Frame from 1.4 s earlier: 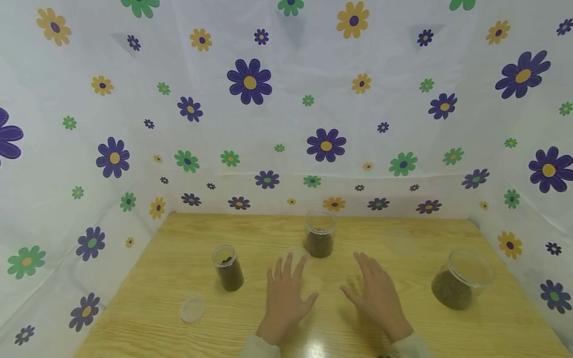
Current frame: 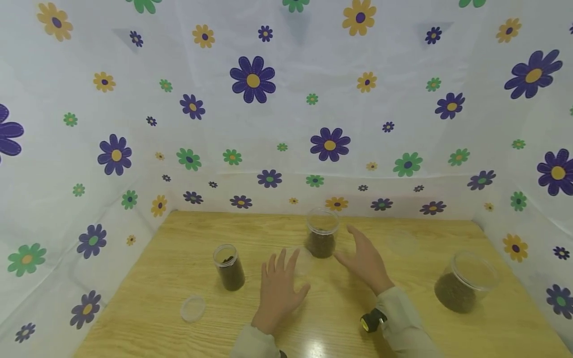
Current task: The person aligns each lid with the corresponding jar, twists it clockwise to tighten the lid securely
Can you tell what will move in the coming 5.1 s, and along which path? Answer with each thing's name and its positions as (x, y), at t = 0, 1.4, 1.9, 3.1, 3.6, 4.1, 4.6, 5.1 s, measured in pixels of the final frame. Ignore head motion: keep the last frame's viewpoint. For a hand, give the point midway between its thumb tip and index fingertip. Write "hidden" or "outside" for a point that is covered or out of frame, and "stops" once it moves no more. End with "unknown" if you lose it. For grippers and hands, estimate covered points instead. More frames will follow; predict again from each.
left hand: (294, 262) (286, 253) (294, 246) (297, 252) stops
right hand: (329, 235) (313, 226) (312, 225) (313, 225) stops

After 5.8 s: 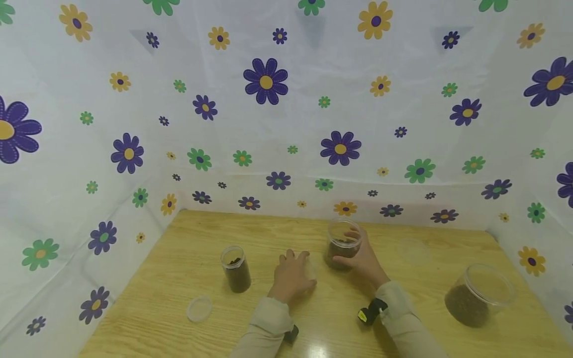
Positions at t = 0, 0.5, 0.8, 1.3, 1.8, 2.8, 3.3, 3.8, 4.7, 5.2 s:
medium clear jar with dark contents: (343, 247) (350, 251) (355, 256) (359, 261) (363, 267) (367, 273) (370, 277) (366, 279) (363, 281) (361, 283)
medium clear round lid: (309, 267) (309, 271) (310, 272) (311, 273) (313, 272) (315, 270) (316, 270) (322, 271) (335, 275) (340, 277)
left hand: (302, 262) (303, 263) (304, 264) (305, 266) (307, 265) (311, 261) (313, 261) (319, 262) (333, 263) (335, 265)
right hand: (329, 237) (337, 243) (341, 247) (345, 253) (348, 259) (352, 266) (356, 272) (354, 274) (349, 276) (347, 278)

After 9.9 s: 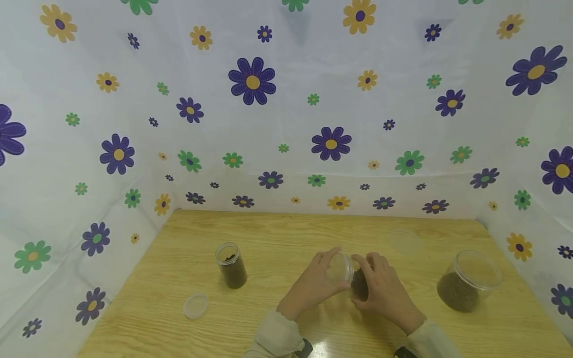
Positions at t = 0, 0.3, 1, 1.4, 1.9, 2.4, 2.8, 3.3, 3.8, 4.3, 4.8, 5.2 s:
left hand: (333, 259) (336, 265) (333, 267) (332, 268) (334, 269) (334, 268) (333, 266) (332, 272) stops

